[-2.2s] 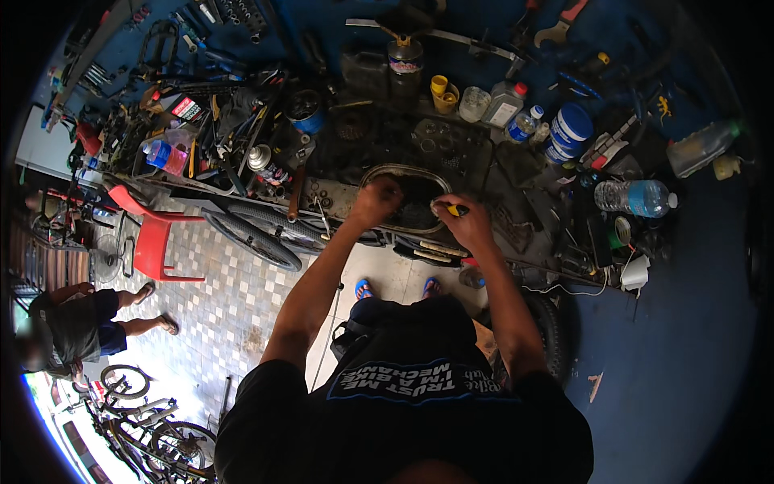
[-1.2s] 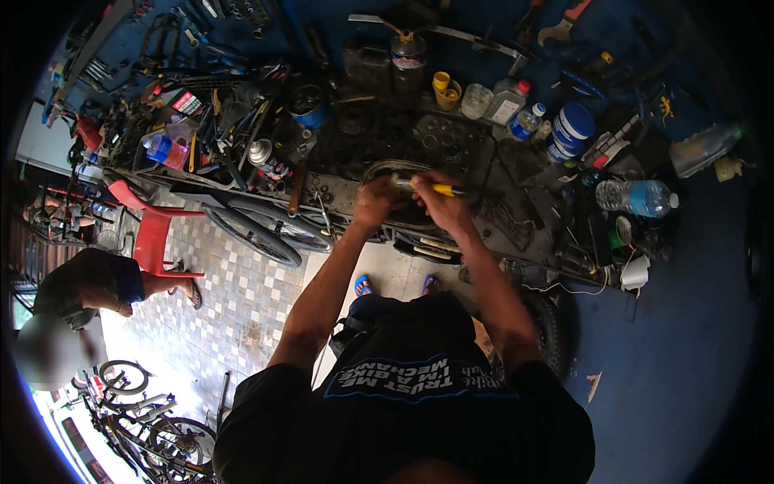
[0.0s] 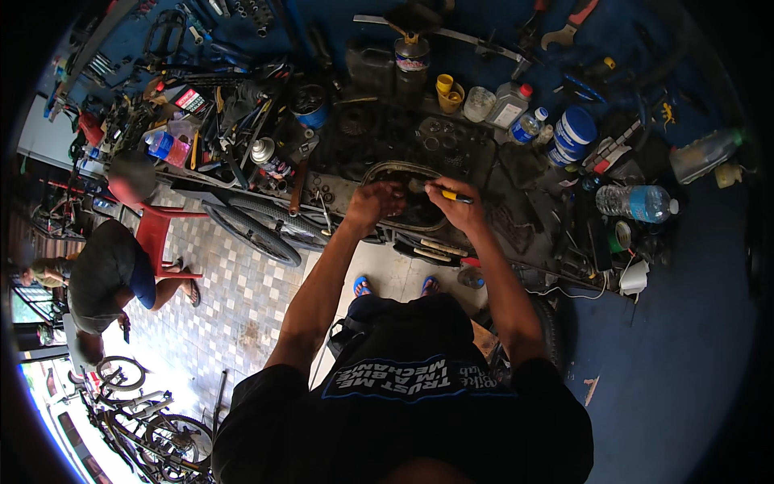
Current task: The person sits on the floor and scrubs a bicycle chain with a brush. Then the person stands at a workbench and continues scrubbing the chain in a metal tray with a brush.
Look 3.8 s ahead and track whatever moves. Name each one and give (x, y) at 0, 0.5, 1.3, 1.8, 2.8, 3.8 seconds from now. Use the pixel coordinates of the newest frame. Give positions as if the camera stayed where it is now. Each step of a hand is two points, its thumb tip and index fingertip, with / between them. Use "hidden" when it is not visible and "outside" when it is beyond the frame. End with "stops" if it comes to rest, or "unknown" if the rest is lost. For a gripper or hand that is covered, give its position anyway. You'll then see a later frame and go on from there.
yellow-handled paintbrush: (441, 191) (442, 191) (441, 196) (444, 198) (446, 208) (437, 194)
left hand: (388, 188)/(396, 185) (398, 190)/(400, 176) (389, 185)/(388, 172) (396, 190)/(394, 175) (395, 191)/(401, 184) (390, 182)/(391, 169)
right hand: (426, 187)/(428, 185) (427, 185)/(432, 186) (428, 189)/(430, 196) (429, 194)/(437, 195) (435, 204)/(442, 202) (420, 180)/(423, 192)

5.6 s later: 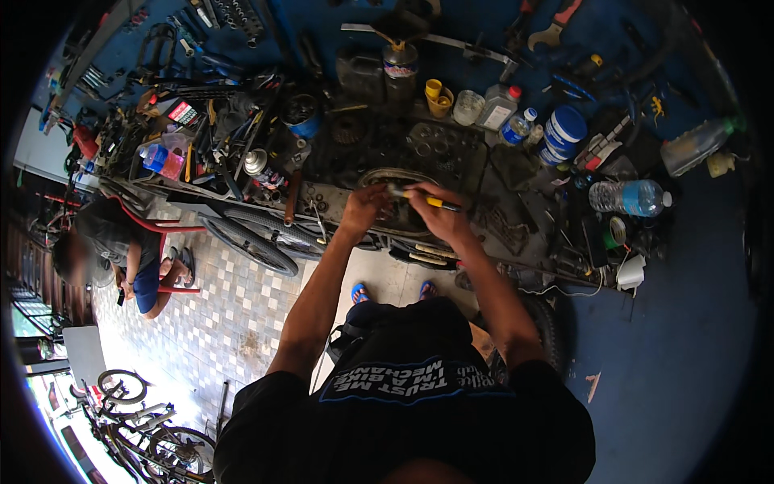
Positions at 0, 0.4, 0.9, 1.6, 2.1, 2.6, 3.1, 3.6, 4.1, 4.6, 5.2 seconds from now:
yellow-handled paintbrush: (427, 200) (427, 195) (433, 197) (456, 220) (444, 212) (435, 206) (435, 200) (429, 194) (431, 200) (432, 203) (435, 207)
small dark metal bicycle part: (387, 197) (387, 189) (393, 187) (391, 186) (390, 184) (390, 188) (385, 191) (388, 186) (390, 181) (387, 192) (390, 193)
left hand: (385, 197)/(386, 185) (382, 193)/(384, 185) (387, 189)/(390, 178) (395, 176)/(395, 173) (394, 199)/(398, 176) (391, 209)/(395, 184) (384, 188)/(383, 180) stops
right hand: (410, 198)/(414, 197) (411, 190)/(416, 191) (420, 191)/(422, 193) (446, 214)/(446, 213) (433, 207)/(433, 206) (424, 203)/(427, 199) (423, 194)/(430, 194) (411, 183)/(414, 189) (414, 191)/(414, 193) (413, 200)/(414, 192) (421, 208)/(424, 195)

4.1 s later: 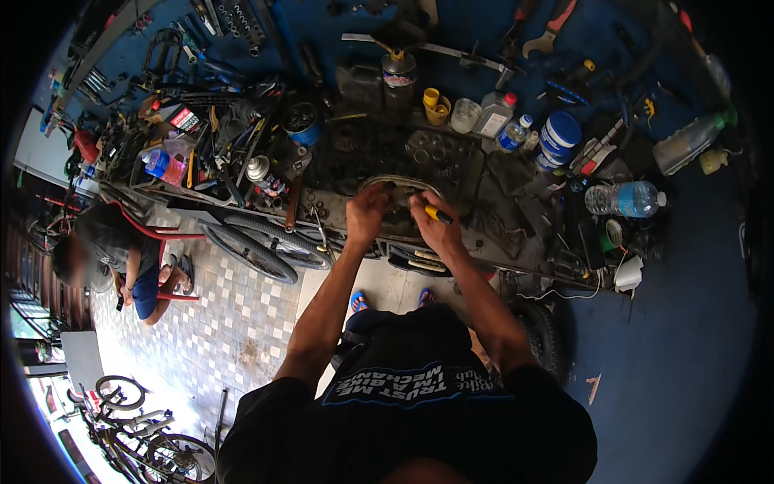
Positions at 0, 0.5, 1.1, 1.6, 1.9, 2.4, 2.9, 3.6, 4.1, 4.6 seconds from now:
right hand: (411, 201)/(412, 203) (411, 210)/(411, 202) (419, 218)/(421, 206) (403, 202)/(405, 195) (405, 207)/(407, 201) (419, 194)/(414, 196) (418, 200)/(420, 205) (405, 205)/(410, 198) (421, 226)/(426, 217) (407, 219)/(407, 208)

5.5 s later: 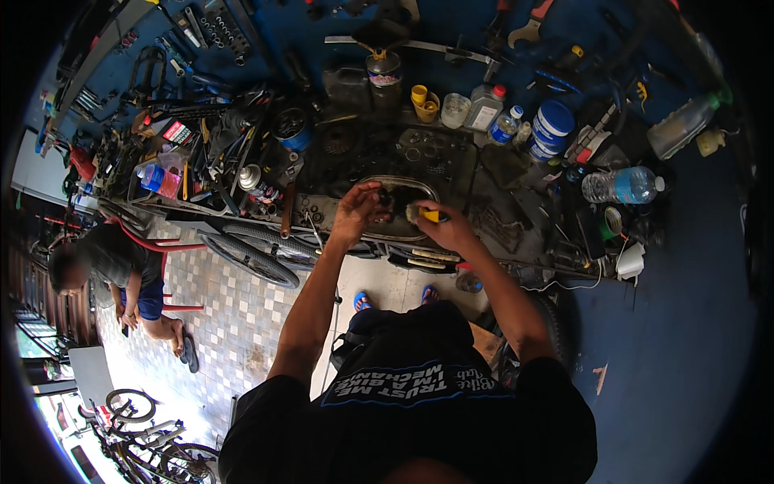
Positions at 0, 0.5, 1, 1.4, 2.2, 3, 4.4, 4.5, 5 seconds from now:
yellow-handled paintbrush: (427, 214) (419, 211) (423, 201) (429, 211) (416, 204) (417, 204) (427, 218) (413, 215) (425, 198)
left hand: (377, 198)/(379, 182) (377, 199)/(380, 188) (388, 207)/(386, 188) (376, 197)/(376, 183) (377, 200)/(381, 193) (369, 198)/(379, 196) (365, 188)/(375, 203) (367, 189)/(375, 207) (381, 206)/(381, 188)
right hand: (416, 219)/(417, 207) (406, 216)/(407, 204) (401, 200)/(402, 201) (415, 213)/(415, 202) (398, 208)/(402, 201) (402, 197)/(403, 196) (413, 221)/(418, 207) (402, 221)/(406, 207) (406, 198)/(409, 205)

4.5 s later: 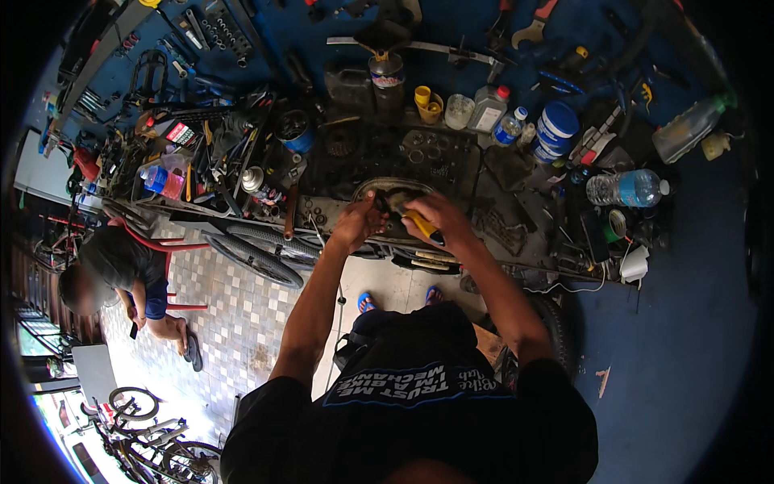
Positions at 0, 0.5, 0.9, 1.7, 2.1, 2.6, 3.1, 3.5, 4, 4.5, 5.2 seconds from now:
yellow-handled paintbrush: (416, 218) (429, 200) (423, 202) (456, 216) (439, 227) (417, 232) (436, 232) (441, 234) (439, 235) (437, 236) (489, 221)
small dark metal bicycle part: (381, 203) (387, 200) (389, 199) (400, 184) (383, 191) (324, 155) hidden hidden hidden hidden hidden
left hand: (370, 191)/(379, 209) (385, 208)/(385, 190) (386, 209)/(387, 190) (409, 194)/(402, 170) (391, 197)/(378, 179) (338, 168)/(322, 154) (359, 190)/(355, 179) (400, 240)/(397, 212) (409, 262)/(409, 241) (396, 249)/(385, 221) (443, 191)/(443, 180)
right hand: (406, 223)/(410, 209) (409, 200)/(413, 207) (405, 203)/(406, 205) (442, 221)/(444, 208) (428, 232)/(428, 220) (407, 237)/(412, 223) (428, 238)/(431, 226) (433, 239)/(437, 226) (431, 238)/(436, 226) (430, 236)/(435, 227) (471, 219)/(473, 211)

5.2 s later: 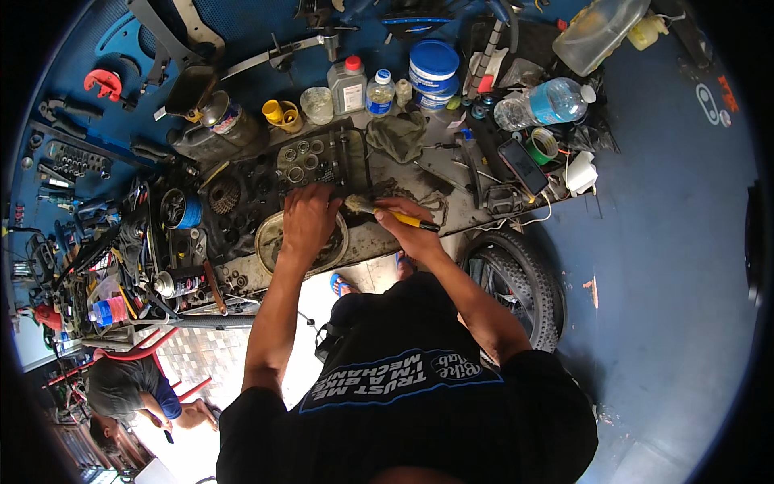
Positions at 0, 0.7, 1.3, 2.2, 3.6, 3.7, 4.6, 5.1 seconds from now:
yellow-handled paintbrush: (392, 214) (340, 250) stops
dirty bicycle chain: (411, 197) (411, 197) (417, 205) (426, 163) (393, 130) (394, 125) (406, 133) (401, 110)
left hand: (333, 201)/(329, 190) (375, 194)/(378, 179) (408, 222)/(413, 197) (418, 180)/(406, 157) (388, 111)/(391, 101) (391, 107)/(394, 96) (409, 125)/(407, 100) (392, 119)/(395, 109)
right hand: (373, 219)/(374, 206) (364, 242)/(348, 225) (468, 223)/(468, 213) (421, 170)/(424, 165) (462, 120)/(472, 116) (451, 145)/(461, 139) (414, 118)/(422, 110) (415, 94)/(422, 85)

